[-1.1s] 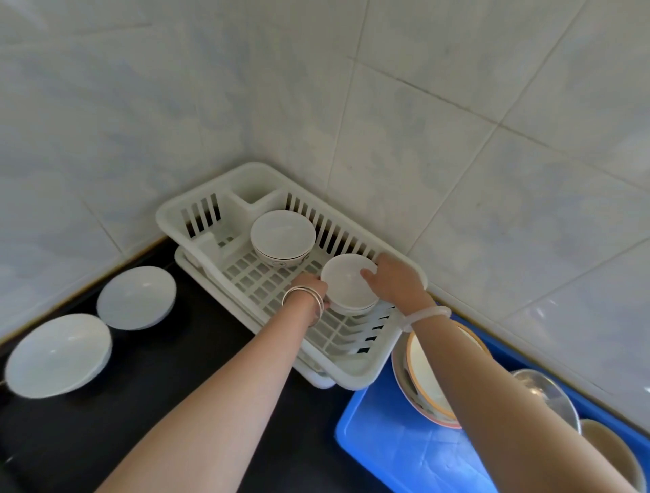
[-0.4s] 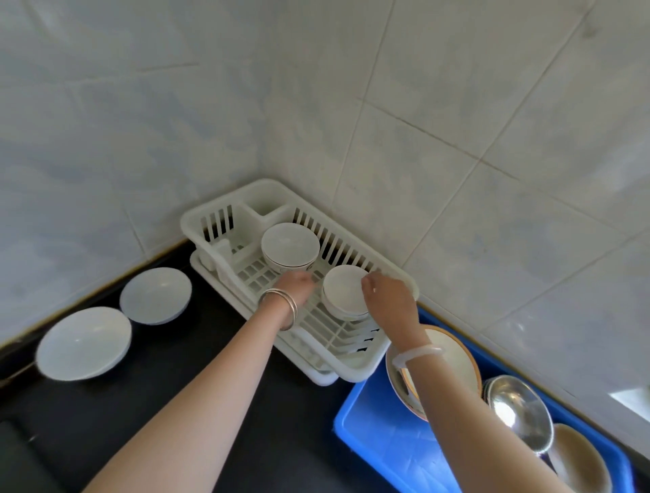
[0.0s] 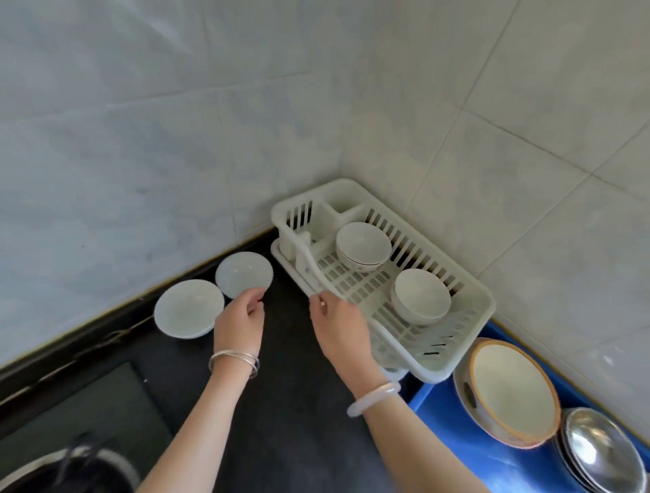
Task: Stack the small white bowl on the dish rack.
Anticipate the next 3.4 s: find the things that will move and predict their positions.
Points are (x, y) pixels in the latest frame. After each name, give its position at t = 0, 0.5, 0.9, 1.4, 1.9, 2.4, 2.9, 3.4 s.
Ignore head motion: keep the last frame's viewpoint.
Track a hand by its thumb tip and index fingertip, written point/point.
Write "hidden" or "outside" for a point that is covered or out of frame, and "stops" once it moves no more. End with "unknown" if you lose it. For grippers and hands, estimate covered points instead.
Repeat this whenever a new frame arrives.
small white bowl: (244, 274) (241, 276) (245, 271) (191, 301) (190, 305) (266, 258) (373, 268) (367, 289)
shallow white bowl: (189, 308) (190, 309) (191, 309) (186, 318) (191, 316) (268, 268) (372, 275) (364, 295)
left hand: (257, 302)/(263, 287) (180, 333)/(152, 303) (173, 334)/(156, 314) (152, 316)/(154, 311) (164, 321)/(160, 308) (233, 265)/(234, 247) (346, 252)/(350, 256) (345, 267)/(346, 277)
right hand: (314, 295)/(315, 315) (258, 285)/(261, 294) (267, 285)/(263, 284) (220, 296)/(223, 298) (212, 306)/(215, 285) (290, 267)/(294, 246) (394, 267)/(398, 273) (384, 293)/(390, 301)

